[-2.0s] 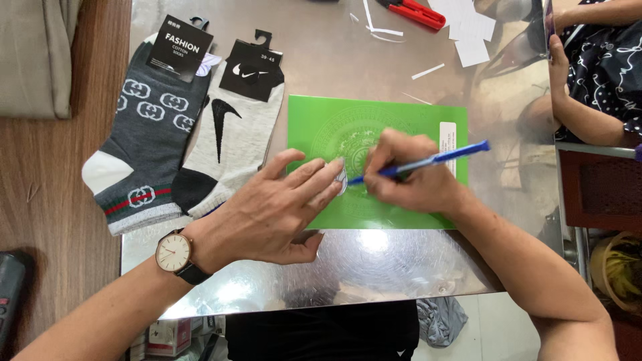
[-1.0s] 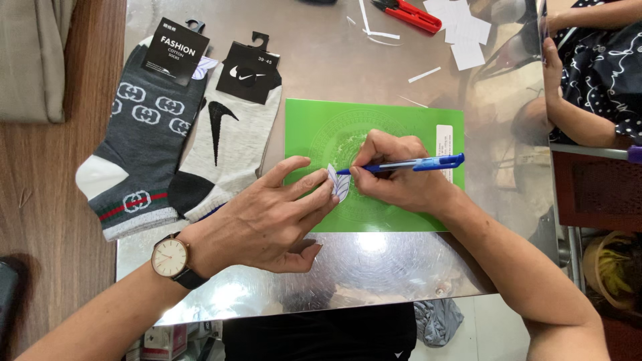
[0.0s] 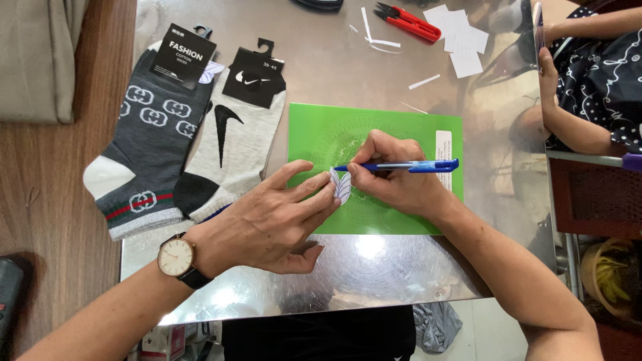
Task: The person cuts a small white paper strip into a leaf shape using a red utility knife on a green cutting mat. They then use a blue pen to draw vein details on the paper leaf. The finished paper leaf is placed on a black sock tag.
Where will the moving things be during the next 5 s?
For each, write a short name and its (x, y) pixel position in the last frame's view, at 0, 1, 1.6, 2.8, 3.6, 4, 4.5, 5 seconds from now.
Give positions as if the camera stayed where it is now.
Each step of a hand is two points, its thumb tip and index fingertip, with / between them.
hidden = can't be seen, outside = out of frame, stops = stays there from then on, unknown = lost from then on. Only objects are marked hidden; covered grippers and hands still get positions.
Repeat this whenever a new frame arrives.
blue ballpoint pen: (397, 166) (396, 167) (397, 168) (391, 172) (392, 172) (394, 173) (385, 146) (392, 194)
left hand: (315, 245)/(335, 194) (317, 245)/(330, 193) (320, 246)/(328, 195) (309, 254)/(325, 197) (299, 264)/(326, 206) (299, 264)/(324, 206) (301, 265)/(325, 206) (310, 278)/(333, 230)
right hand: (350, 168)/(362, 165) (350, 167)/(362, 165) (351, 169)/(363, 166) (347, 182)/(359, 176) (348, 189)/(359, 183) (352, 192)/(364, 185) (369, 135)/(358, 129) (363, 186)/(372, 179)

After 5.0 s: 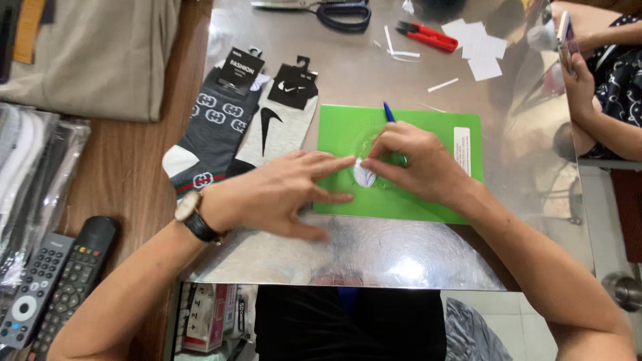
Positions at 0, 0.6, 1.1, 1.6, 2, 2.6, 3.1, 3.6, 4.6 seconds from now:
paper leaf with drawn veins: (364, 173) (328, 112) (309, 100) (307, 107) (279, 39) (254, 48) stops
light gray Nike socks: (276, 130) (280, 177) (280, 169) (274, 167) (215, 112) (209, 131) (215, 93) (212, 89) (198, 94)
black Nike socks: hidden outside outside outside outside outside outside outside (358, 213)
left hand: (322, 237)/(343, 200) (301, 123)/(292, 120) (296, 113)/(291, 111) (294, 122)/(290, 108) (205, 186)/(215, 171) (267, 139)/(259, 87) (279, 102)/(261, 53) (279, 112)/(261, 54) (325, 213)/(340, 185)
right hand: (367, 166)/(375, 161) (335, 106)/(334, 103) (308, 89)/(318, 90) (290, 85)/(304, 73) (269, 1)/outside (389, 39)/(393, 36) outside/(480, 13) outside (406, 70)/(414, 35)

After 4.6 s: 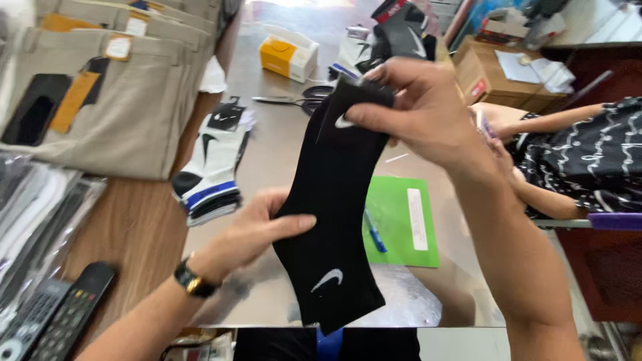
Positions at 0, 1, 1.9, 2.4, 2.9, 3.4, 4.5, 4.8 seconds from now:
blue ballpoint pen: (370, 223) (370, 223) (370, 223) (370, 223) (391, 148) (396, 140) stops
black Nike socks: (331, 206) (273, 212) (258, 206) stops
small white paper piece: hidden (426, 144) (391, 148) (339, 172) stops
left hand: (311, 222)/(324, 206) (304, 243)/(290, 193) (332, 233)/(326, 184) (337, 182)/(332, 184) (333, 175)/(335, 174) (327, 175)/(330, 176) (332, 175)/(335, 176) (335, 176)/(337, 172)
right hand: (356, 115)/(359, 97) (419, 140)/(430, 130) (404, 149)/(395, 150) (361, 192)/(380, 172) (387, 148)/(386, 141) (343, 179)/(344, 166) (343, 188)/(354, 155) (346, 180)/(346, 173)

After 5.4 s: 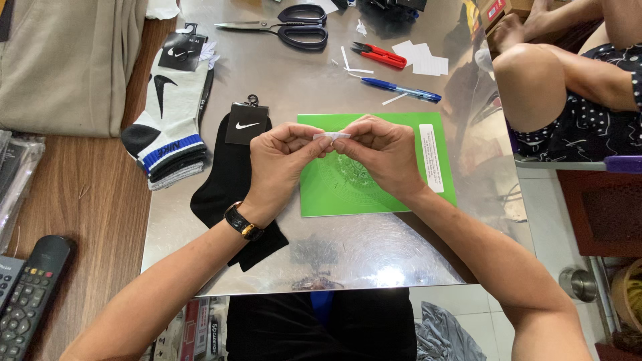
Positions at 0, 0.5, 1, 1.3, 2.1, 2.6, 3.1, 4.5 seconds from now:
small white paper piece: (332, 136) (337, 137) (339, 142) (336, 141) (340, 149) (322, 132) (316, 70) (324, 90)
red thread snips: (380, 55) (380, 55) (380, 55) (380, 55) (380, 55) (388, 57) (363, 103) (350, 134)
left hand: (323, 141)/(324, 134) (323, 141)/(326, 133) (335, 158)/(335, 136) (334, 147)/(335, 142) (331, 157)/(334, 150) (316, 131)/(321, 128) (315, 78)/(317, 77) (324, 100)/(318, 105)
right hand: (341, 143)/(339, 137) (341, 143)/(338, 136) (351, 133)/(341, 127) (348, 141)/(341, 131) (346, 152)/(342, 146) (383, 60)/(393, 48) (368, 99)/(348, 99) (357, 121)/(335, 137)

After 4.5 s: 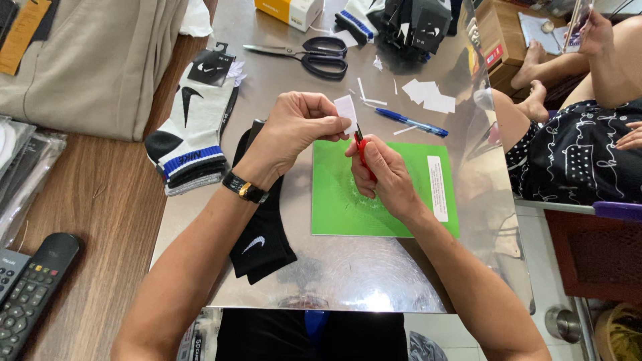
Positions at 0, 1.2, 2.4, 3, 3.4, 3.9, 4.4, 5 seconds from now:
small white paper piece: (345, 112) (346, 116) (351, 127) (352, 130) (342, 118) (353, 120) (347, 110) (348, 119)
red thread snips: (364, 153) (361, 147) (363, 143) (363, 139) (384, 129) (386, 131) (369, 148) (365, 150)
left hand: (345, 121)/(338, 124) (347, 123)/(342, 126) (352, 137)/(347, 139) (354, 141)/(350, 145) (345, 125)/(343, 126) (353, 126)/(353, 127) (346, 117)/(346, 117) (353, 122)/(350, 123)
right hand: (372, 142)/(350, 155) (369, 143)/(353, 157) (371, 140)/(355, 157) (371, 137)/(357, 155) (398, 118)/(369, 118) (367, 135)/(364, 140) (378, 137)/(353, 149) (375, 139)/(351, 152)

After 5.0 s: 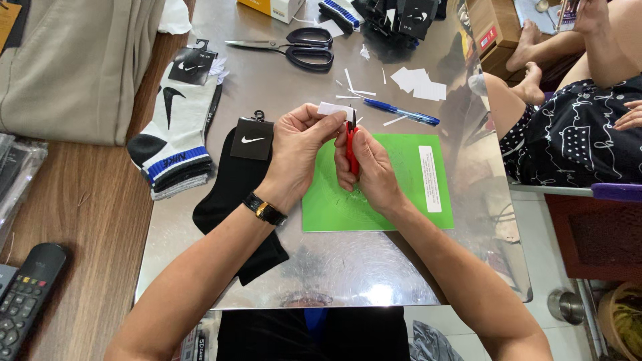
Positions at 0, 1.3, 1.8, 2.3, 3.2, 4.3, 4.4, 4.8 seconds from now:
small white paper piece: (335, 111) (362, 133) (350, 128) (341, 112) (344, 115) (346, 118) (347, 119) (340, 115)
red thread snips: (352, 143) (396, 114) (380, 123) (353, 140) (353, 136) (353, 134) (353, 134) (367, 126)
left hand: (339, 114)/(337, 115) (352, 139)/(362, 129) (350, 129)/(353, 122) (336, 111)/(341, 111) (340, 115)/(346, 114) (343, 118)/(347, 117) (343, 119)/(347, 118) (338, 114)/(342, 113)
right hand: (363, 131)/(340, 146) (379, 119)/(378, 131) (383, 116)/(365, 127) (362, 129)/(340, 145) (362, 129)/(343, 147) (362, 127)/(345, 147) (362, 127)/(345, 145) (378, 116)/(354, 129)

